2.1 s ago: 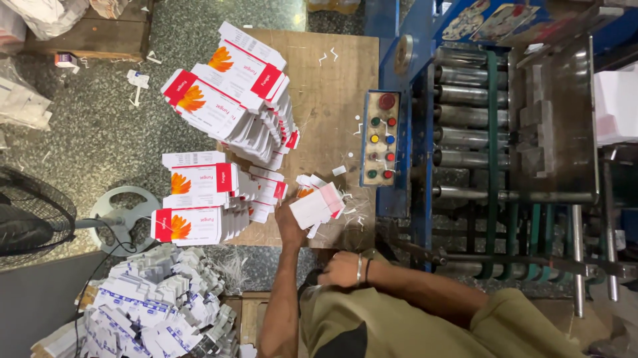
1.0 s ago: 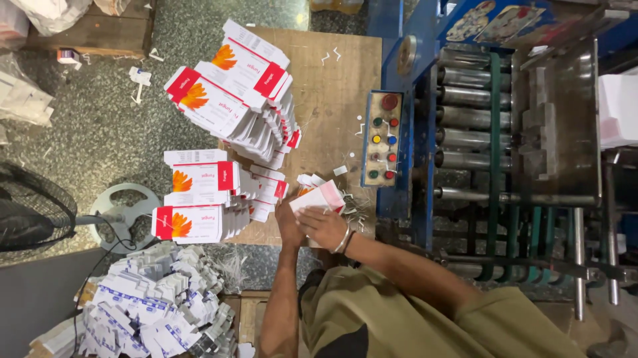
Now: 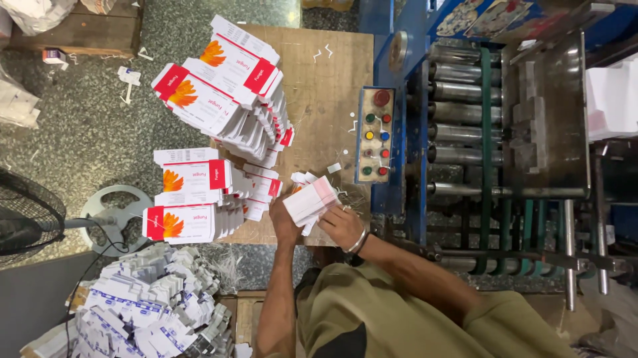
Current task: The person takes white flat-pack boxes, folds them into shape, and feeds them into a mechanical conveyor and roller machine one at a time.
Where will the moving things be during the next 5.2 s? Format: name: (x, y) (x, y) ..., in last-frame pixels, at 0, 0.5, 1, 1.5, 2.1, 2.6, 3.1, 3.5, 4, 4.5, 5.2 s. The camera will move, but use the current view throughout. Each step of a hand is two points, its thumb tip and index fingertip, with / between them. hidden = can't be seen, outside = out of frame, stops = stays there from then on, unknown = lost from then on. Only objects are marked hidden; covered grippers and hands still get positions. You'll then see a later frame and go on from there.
stack of flat white carton blanks: (310, 200) (310, 201) (312, 202) (311, 201) (312, 199) (311, 199) (310, 202) (318, 219) (385, 230) (508, 262) (589, 289)
left hand: (310, 210)/(293, 194) (307, 216)/(287, 194) (298, 203)/(291, 196) (309, 209)/(292, 194) (308, 210)/(296, 193) (313, 211)/(296, 195) (310, 211)/(289, 191) (301, 217)/(292, 204) (376, 230)/(384, 234) (498, 257)/(523, 267) (621, 264)/(582, 242)
right hand: (326, 228)/(321, 222) (302, 230)/(287, 197) (318, 256)/(313, 251) (321, 222)/(312, 213) (317, 229)/(307, 216) (326, 253)/(315, 251) (319, 248)/(309, 219) (346, 221)/(333, 228) (412, 209)/(381, 218) (528, 278)/(488, 253) (604, 317)/(564, 277)

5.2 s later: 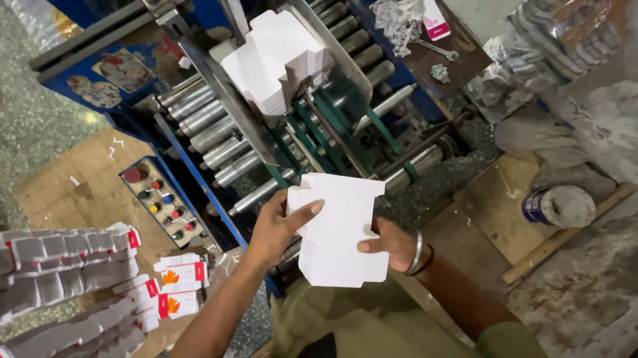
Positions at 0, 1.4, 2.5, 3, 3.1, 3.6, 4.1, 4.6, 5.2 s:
stack of flat white carton blanks: (337, 229) (350, 223) (341, 185) (292, 55) (291, 55) (280, 43) (276, 46) stops
left hand: (316, 206)/(310, 194) (333, 209)/(318, 184) (255, 229)/(241, 212) (246, 247)/(234, 237) stops
right hand: (359, 244)/(342, 218) (367, 241)/(349, 211) (363, 209)/(335, 169) (288, 50)/(284, 43) (285, 47)/(281, 35) (281, 27)/(280, 41) (281, 28)/(294, 48) (290, 34)/(292, 53) (269, 119)/(296, 96)

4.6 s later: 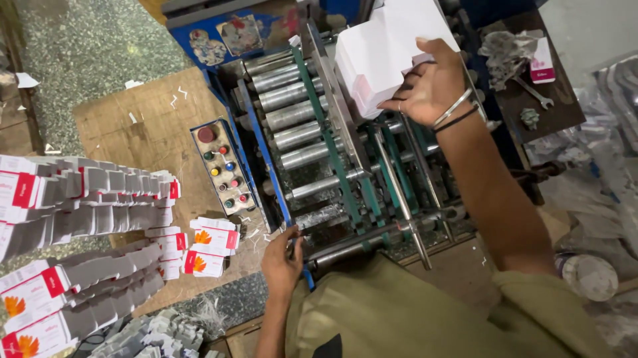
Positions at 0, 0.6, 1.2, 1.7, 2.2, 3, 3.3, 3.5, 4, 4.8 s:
right hand: (425, 44)/(401, 59) (354, 119)/(386, 102) (353, 101)/(386, 91) (353, 102)/(386, 96) (353, 99)/(388, 90) (356, 114)/(384, 99) (396, 117)/(381, 117) (379, 118)/(373, 119) (383, 99)/(374, 103) (390, 96)/(386, 109)

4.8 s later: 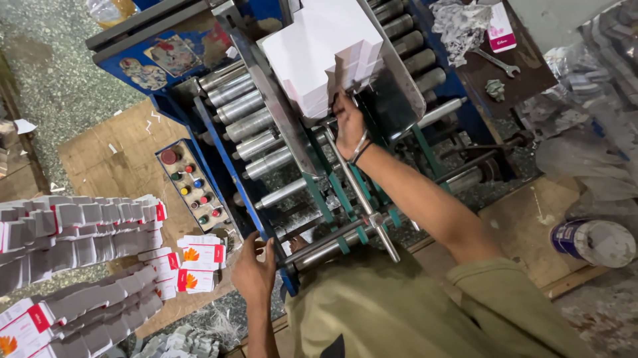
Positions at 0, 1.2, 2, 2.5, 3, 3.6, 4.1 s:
right hand: (343, 93)/(341, 107) (346, 93)/(332, 104) (338, 102)/(337, 106) (337, 100)/(333, 95) (341, 96)/(322, 99) (351, 91)/(339, 105) (350, 92)/(336, 107)

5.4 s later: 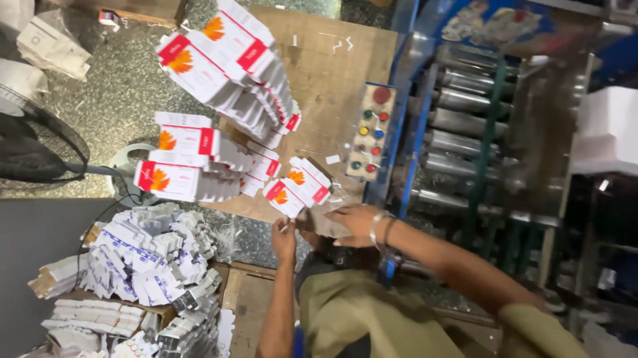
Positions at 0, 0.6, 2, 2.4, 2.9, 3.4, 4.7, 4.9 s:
stack of flower-printed carton blanks: (297, 188) (296, 188) (295, 176) (293, 175) (292, 176) (291, 170) (292, 173) (297, 178)
left hand: (292, 219)/(284, 217) (291, 203)/(289, 203) (293, 187)/(276, 178) (293, 188)/(275, 164) (294, 194)/(279, 170) (297, 186)/(265, 158) (287, 182)/(280, 169) (287, 184)/(279, 168)
right hand: (338, 245)/(327, 213) (304, 190)/(310, 160) (324, 171)/(323, 169) (313, 161)/(305, 165) (304, 170)/(301, 169) (305, 166)/(304, 160) (286, 189)/(285, 163) (295, 214)/(288, 201)

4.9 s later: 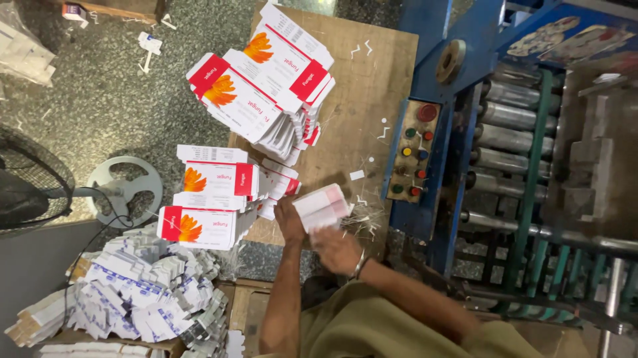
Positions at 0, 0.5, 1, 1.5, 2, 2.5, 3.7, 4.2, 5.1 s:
stack of flower-printed carton blanks: (321, 208) (319, 203) (319, 198) (317, 202) (318, 200) (323, 211) (614, 345) outside outside
left hand: (306, 210)/(297, 193) (307, 207)/(298, 191) (302, 203)/(293, 190) (315, 204)/(279, 185) (316, 212)/(290, 181) (303, 210)/(302, 201) (599, 288)/(610, 280) outside/(624, 301) outside
right hand: (322, 249)/(314, 235) (315, 233)/(308, 202) (341, 186)/(348, 166) (328, 189)/(326, 184) (327, 186)/(327, 184) (347, 184)/(332, 196) outside/(599, 301) outside/(619, 314) outside

